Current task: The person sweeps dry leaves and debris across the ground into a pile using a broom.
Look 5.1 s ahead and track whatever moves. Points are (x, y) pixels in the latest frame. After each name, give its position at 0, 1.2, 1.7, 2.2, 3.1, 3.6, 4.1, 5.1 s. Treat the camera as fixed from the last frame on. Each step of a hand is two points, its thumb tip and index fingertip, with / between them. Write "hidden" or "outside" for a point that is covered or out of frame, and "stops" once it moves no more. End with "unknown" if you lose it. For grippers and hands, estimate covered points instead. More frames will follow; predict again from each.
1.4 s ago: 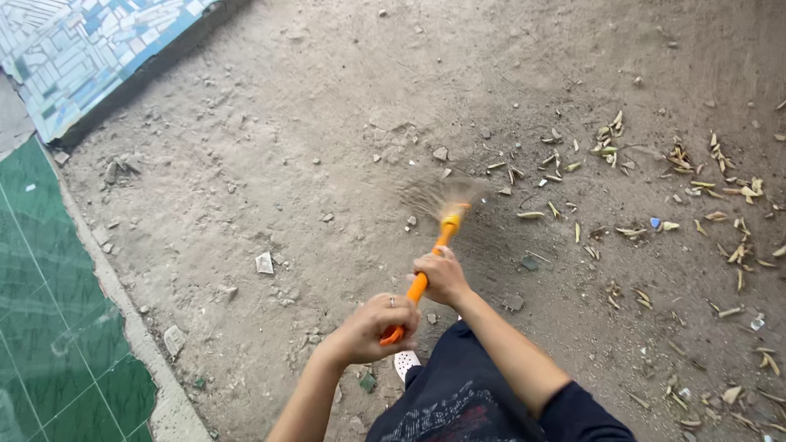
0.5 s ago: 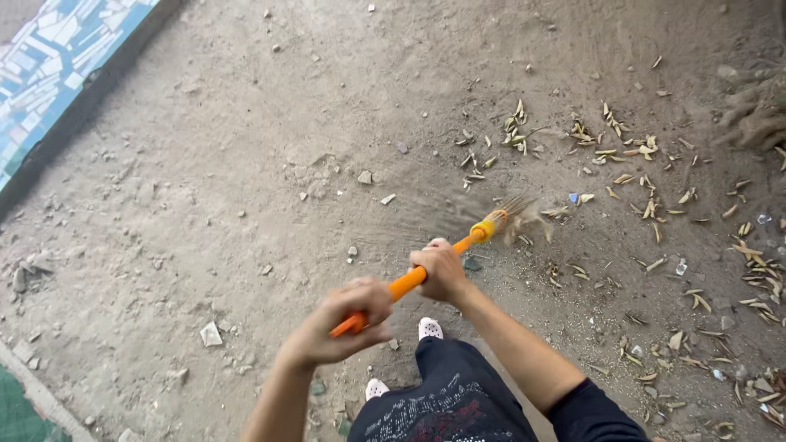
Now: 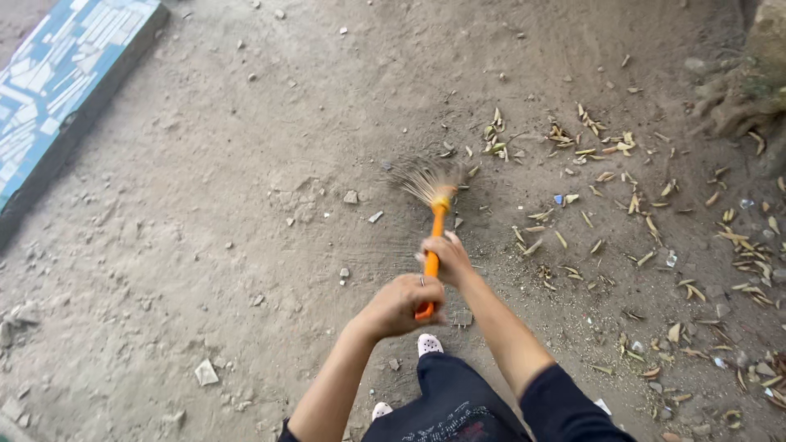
orange-handled stick broom: (437, 231) (468, 439) outside outside outside outside outside (592, 363)
dry leaves and debris: (577, 184) outside (765, 427) outside outside outside outside (699, 246)
left hand: (447, 325)/(431, 309) outside outside outside outside outside outside outside
right hand: (418, 257)/(426, 255) (410, 403)/(419, 414) (501, 437)/outside outside outside outside outside (552, 344)/(559, 347)

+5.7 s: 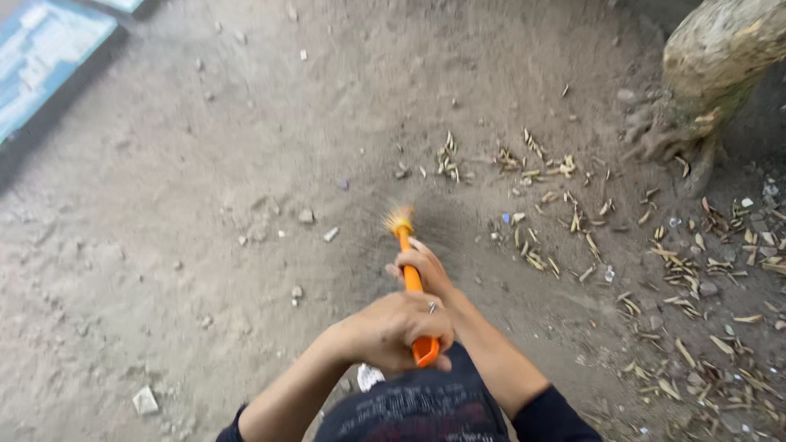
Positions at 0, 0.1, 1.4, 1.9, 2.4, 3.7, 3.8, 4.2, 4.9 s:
orange-handled stick broom: (408, 258) (409, 249) (379, 142) (349, 91) (395, 112) (533, 81) (552, 86) (539, 45) (504, 124)
dry leaves and debris: (547, 203) (547, 203) (488, 92) (466, 72) (461, 57) (620, 79) (626, 70) (663, 36) (632, 91)
left hand: (442, 374)/(432, 350) (456, 358)/(448, 337) (349, 175)/(338, 162) (344, 144)/(332, 134) (317, 116)/(310, 107) (522, 99)/(516, 86) (522, 90)/(516, 76) (531, 55)/(522, 34) (425, 121)/(419, 103)
right hand: (392, 271)/(405, 274) (399, 262)/(409, 263) (365, 181)/(374, 179) (343, 132)/(351, 131) (374, 148)/(381, 149) (502, 122)/(509, 121) (510, 128)/(518, 126) (496, 89)/(505, 92) (461, 153)/(475, 156)

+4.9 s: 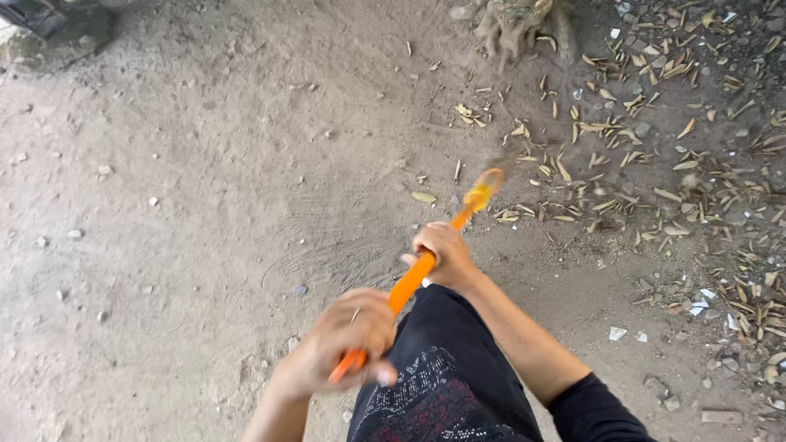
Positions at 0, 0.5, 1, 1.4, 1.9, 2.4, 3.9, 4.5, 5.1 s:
orange-handled stick broom: (442, 239) (462, 315) (491, 307) (613, 278) (680, 332) (741, 321) (491, 181) (368, 28) outside
dry leaves and debris: (565, 160) (612, 215) (712, 210) (735, 184) outside outside (645, 112) outside outside
left hand: (396, 387)/(368, 360) outside/(417, 441) outside (654, 417)/(633, 398) outside outside/(713, 429) (468, 239)/(450, 223) (425, 81)/(404, 78) outside
right hand: (407, 260)/(424, 256) (432, 318)/(442, 320) (454, 337)/(469, 324) (557, 301)/(567, 297) (582, 338)/(611, 334) (646, 315)/(656, 315) (465, 206)/(468, 205) (365, 94)/(373, 82) (428, 25)/(442, 28)

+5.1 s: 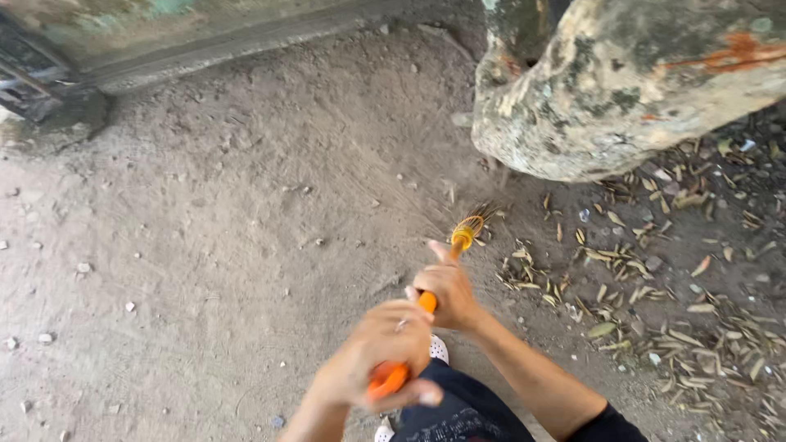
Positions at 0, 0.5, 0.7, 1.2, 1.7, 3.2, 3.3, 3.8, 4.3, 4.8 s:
orange-handled stick broom: (445, 273) (480, 236) (485, 264) (490, 278) (458, 332) outside outside outside outside outside
dry leaves and debris: (620, 289) (648, 289) (662, 288) (680, 332) (686, 388) outside outside outside outside outside
left hand: (442, 399)/(411, 370) (493, 318)/(477, 304) (478, 409)/(451, 388) (488, 396)/(475, 377) outside outside outside outside outside outside
right hand: (409, 292)/(425, 298) (456, 250)/(463, 254) (445, 281)/(454, 292) (454, 293)/(470, 296) (430, 342)/(442, 345) outside outside outside outside outside

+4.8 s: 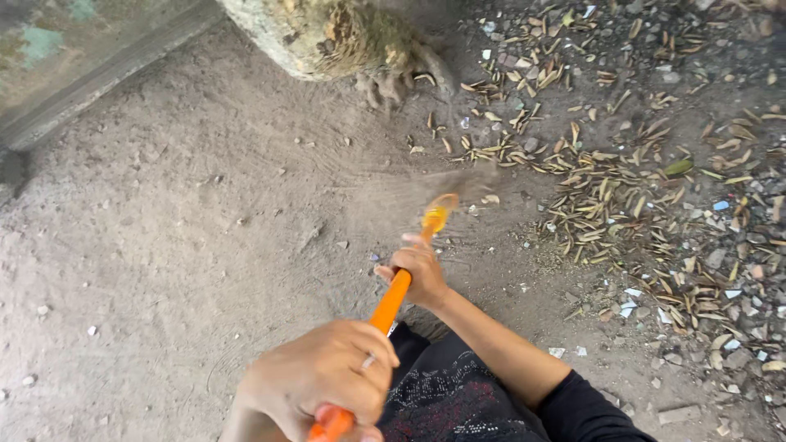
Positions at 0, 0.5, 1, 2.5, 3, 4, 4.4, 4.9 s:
orange-handled stick broom: (413, 258) (537, 258) (498, 229) (510, 100) (638, 81) (514, 30) (459, 19) (457, 18)
dry leaves and debris: (596, 196) (654, 193) (657, 183) (662, 72) (744, 68) (649, 3) (635, 11) outside
left hand: outside/(354, 413) (502, 370)/(480, 342) (541, 345)/(526, 327) (479, 194)/(469, 171) (586, 145)/(559, 122) (455, 60)/(439, 49) (493, 61)/(476, 48) (481, 60)/(463, 46)
right hand: (379, 267)/(401, 273) (495, 261)/(510, 265) (469, 240)/(483, 246) (478, 133)/(490, 142) (560, 125)/(574, 127) (470, 86)/(482, 87) (440, 73)/(448, 71) (437, 77)/(444, 73)

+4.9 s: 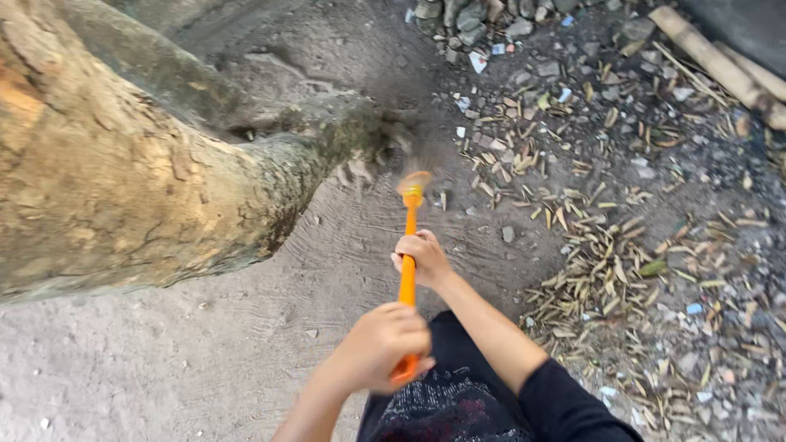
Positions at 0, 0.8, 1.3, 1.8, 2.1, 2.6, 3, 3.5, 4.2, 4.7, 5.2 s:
orange-handled stick broom: (410, 239) (450, 275) (652, 226) (574, 194) (657, 197) (655, 202) (677, 160) (541, 98) (555, 50) (684, 39) (716, 80)
dry leaves and debris: (596, 264) (646, 293) (751, 256) (739, 234) outside (779, 217) outside (709, 140) (728, 111) outside outside
left hand: (425, 373)/(403, 364) (478, 429)/(459, 411) (606, 367)/(599, 333) (666, 295)/(663, 272) (668, 316)/(671, 294) (723, 301)/(720, 276) (677, 284)/(680, 259) (538, 124)/(543, 99) (570, 51)/(581, 22) (635, 36)/outside (740, 82)/(762, 41)
right hand: (396, 260)/(403, 260) (418, 272)/(431, 275) (577, 227)/(593, 235) (513, 208)/(524, 206) (577, 203)/(588, 209) (582, 207)/(591, 212) (584, 174)/(601, 181) (494, 135)/(503, 137) (508, 92)/(519, 94) (599, 88)/(612, 96) (624, 122)/(635, 126)

